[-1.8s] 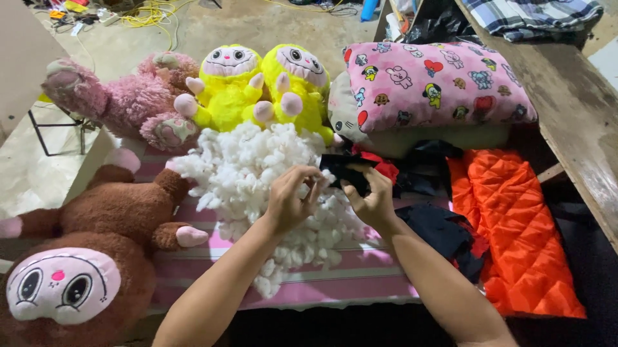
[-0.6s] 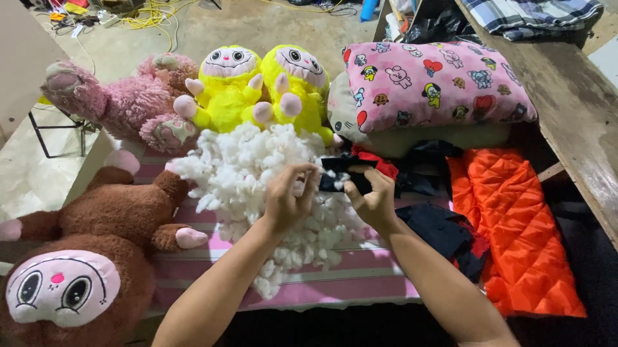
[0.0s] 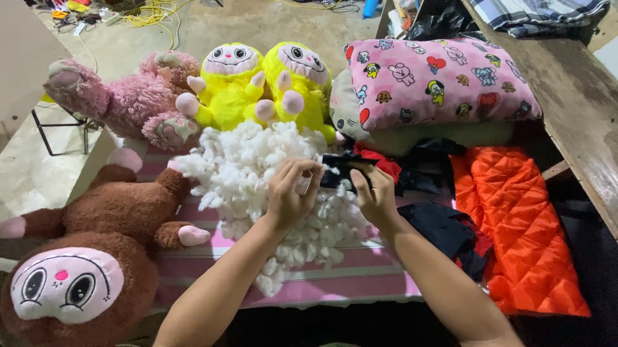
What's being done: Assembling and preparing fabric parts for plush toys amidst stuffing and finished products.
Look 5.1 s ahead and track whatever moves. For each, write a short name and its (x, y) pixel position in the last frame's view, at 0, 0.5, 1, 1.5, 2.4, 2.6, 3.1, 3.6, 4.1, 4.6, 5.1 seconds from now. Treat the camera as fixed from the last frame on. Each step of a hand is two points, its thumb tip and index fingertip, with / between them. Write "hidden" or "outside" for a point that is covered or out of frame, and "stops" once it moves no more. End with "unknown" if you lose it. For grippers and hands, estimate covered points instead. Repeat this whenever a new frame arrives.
left hand: (321, 167)/(322, 168) (323, 169)/(327, 171) (325, 176)/(331, 176) (338, 187)/(336, 167) (334, 181)/(338, 167) (330, 179)/(334, 164) (332, 183)/(335, 171) (337, 185)/(330, 175) (332, 181)/(326, 182) (328, 176)/(317, 152) (329, 179)/(324, 160)
right hand: (352, 170)/(347, 165) (329, 189)/(334, 173) (329, 190)/(331, 170) (340, 183)/(343, 181) (330, 196)/(334, 187) (330, 193)/(334, 185) (330, 191)/(338, 182) (335, 193)/(341, 180) (335, 192)/(340, 180) (343, 178)/(354, 148) (354, 178)/(348, 170)

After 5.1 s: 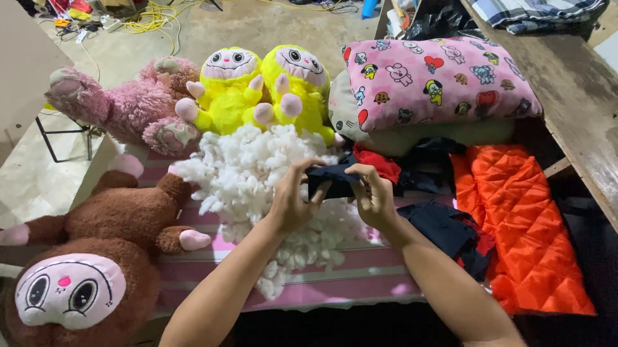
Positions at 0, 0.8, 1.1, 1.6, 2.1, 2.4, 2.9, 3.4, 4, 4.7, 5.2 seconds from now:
dark navy fabric pouch: (333, 181) (340, 180) (344, 184) (341, 179) (340, 185) (340, 181) (345, 185) (340, 182) (340, 181) (375, 145) (463, 97)
left hand: (329, 181)/(322, 162) (314, 173)/(321, 164) (327, 175)/(330, 180) (332, 181)/(332, 173) (324, 175)/(326, 178) (333, 180)/(329, 171) (331, 181)/(334, 178) (333, 182)/(328, 168) (326, 187)/(324, 162) (330, 181)/(329, 177) (325, 180)/(328, 179)
right hand: (353, 179)/(347, 172) (365, 181)/(356, 179) (370, 180)/(355, 178) (357, 176)/(357, 163) (361, 171)/(353, 167) (367, 170)/(362, 168) (361, 172)/(358, 169) (354, 175)/(347, 174) (339, 185)/(340, 183) (383, 149)/(375, 153) (477, 106)/(468, 107)

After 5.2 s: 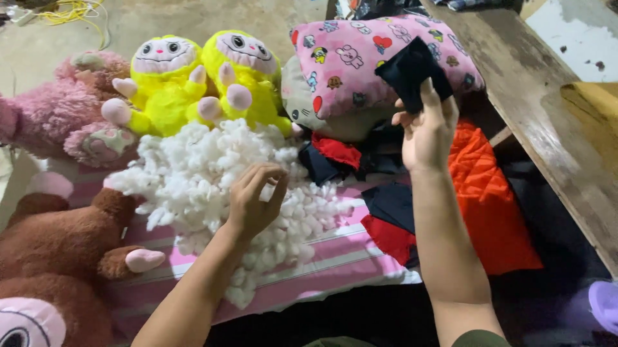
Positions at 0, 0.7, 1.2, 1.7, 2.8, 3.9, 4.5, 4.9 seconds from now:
dark navy fabric pouch: (413, 75) (407, 158) (372, 138) (366, 161) stops
dark navy fabric pouch: (392, 206) (392, 206) (392, 206) (392, 206) (398, 203) (241, 168) (232, 158) (235, 158)
left hand: (285, 175)/(288, 173) (287, 174)/(290, 175) (286, 174)/(289, 174) (287, 179)/(288, 178) (286, 175)/(289, 177) (244, 169)/(244, 186) (242, 149)/(252, 167) (242, 149)/(255, 162)
right hand: (427, 83)/(419, 85) (422, 153)/(426, 154) (382, 140)/(389, 125) (425, 262)/(415, 231) (406, 209)/(404, 207) (276, 244)/(278, 237) (254, 251)/(248, 240) (255, 270)/(246, 255)

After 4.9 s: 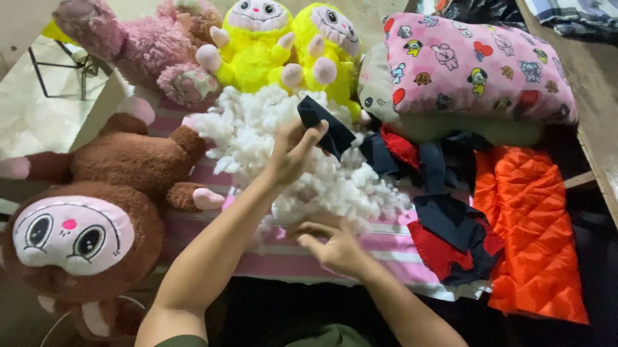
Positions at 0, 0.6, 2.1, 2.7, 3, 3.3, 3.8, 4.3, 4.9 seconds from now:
dark navy fabric pouch: (326, 126) (269, 103) (343, 145) (353, 153) (351, 152) (353, 160) (366, 155) (356, 156) (354, 140)
small tuft of white stuffing: hidden hidden (374, 153) (381, 162) (387, 166) (383, 170) (397, 168) (389, 165) (383, 176)
left hand: (325, 121)/(332, 137) (248, 98)/(267, 112) (344, 145)/(347, 138) (342, 142)/(344, 138) (337, 138)/(342, 142) (341, 145)/(347, 150) (359, 168)/(365, 137) (335, 149)/(349, 161) (341, 138)/(348, 130)
right hand: (297, 239)/(293, 223) (243, 233)/(245, 231) (375, 148)/(364, 139) (374, 155)/(373, 132) (382, 152)/(369, 146) (366, 151)/(368, 146) (394, 149)/(382, 153) (378, 144)/(374, 152) (373, 152)/(378, 166)

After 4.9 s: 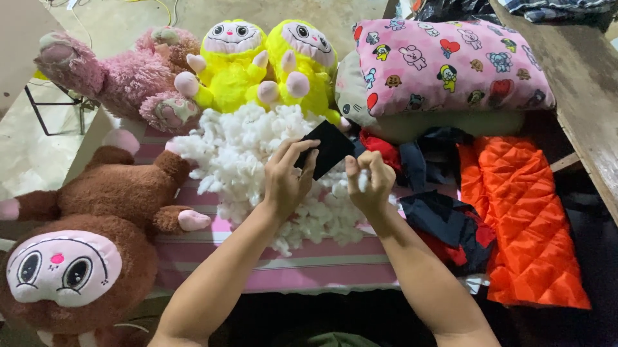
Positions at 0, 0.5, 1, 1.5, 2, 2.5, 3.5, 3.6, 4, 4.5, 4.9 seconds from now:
dark navy fabric pouch: (327, 148) (340, 155) (333, 154) (328, 158) (327, 155) (327, 153) (334, 159) (333, 162) stops
small tuft of white stuffing: (363, 180) (350, 181) (350, 181) (352, 182) (337, 169) (336, 164) (338, 167) (338, 167) (339, 168) (346, 150) hidden
left hand: (314, 148)/(319, 140) (323, 162)/(341, 155) (308, 155)/(322, 159) (328, 163)/(331, 155) (327, 162)/(327, 157) (326, 162)/(327, 155) (330, 170)/(344, 161) (329, 171)/(347, 164) (324, 164)/(336, 155) (332, 166)/(340, 146) (316, 167)/(336, 147)
right hand: (350, 158)/(358, 171) (334, 166)/(335, 167) (337, 170)/(336, 167) (345, 182)/(347, 180) (338, 161)/(336, 161) (336, 159)/(344, 152) (340, 156)/(343, 145) (339, 158)/(337, 153) (328, 167)/(343, 145) (335, 171)/(331, 166) (331, 161)/(336, 156)

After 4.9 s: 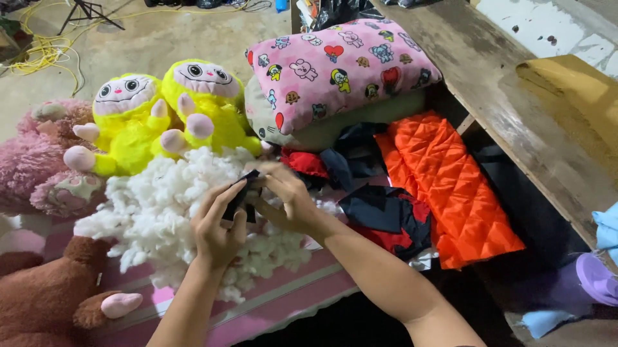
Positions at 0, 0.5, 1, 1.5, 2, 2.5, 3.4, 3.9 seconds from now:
dark navy fabric pouch: (243, 196) (251, 181) (239, 182) (249, 179) (255, 184) (255, 185) stops
left hand: (234, 204)/(244, 180) (241, 190)/(245, 184) (231, 190)/(233, 175) (245, 187)/(242, 180) (247, 196)/(245, 187) (248, 198)/(253, 195) (257, 196)/(254, 198) (250, 194)/(250, 203)
right hand: (246, 194)/(249, 188) (253, 177)/(260, 178) (259, 195)/(247, 177) (260, 188)/(258, 185) (263, 191)/(264, 191) (267, 196)/(271, 193) (271, 199)/(274, 191) (267, 202)/(277, 194)

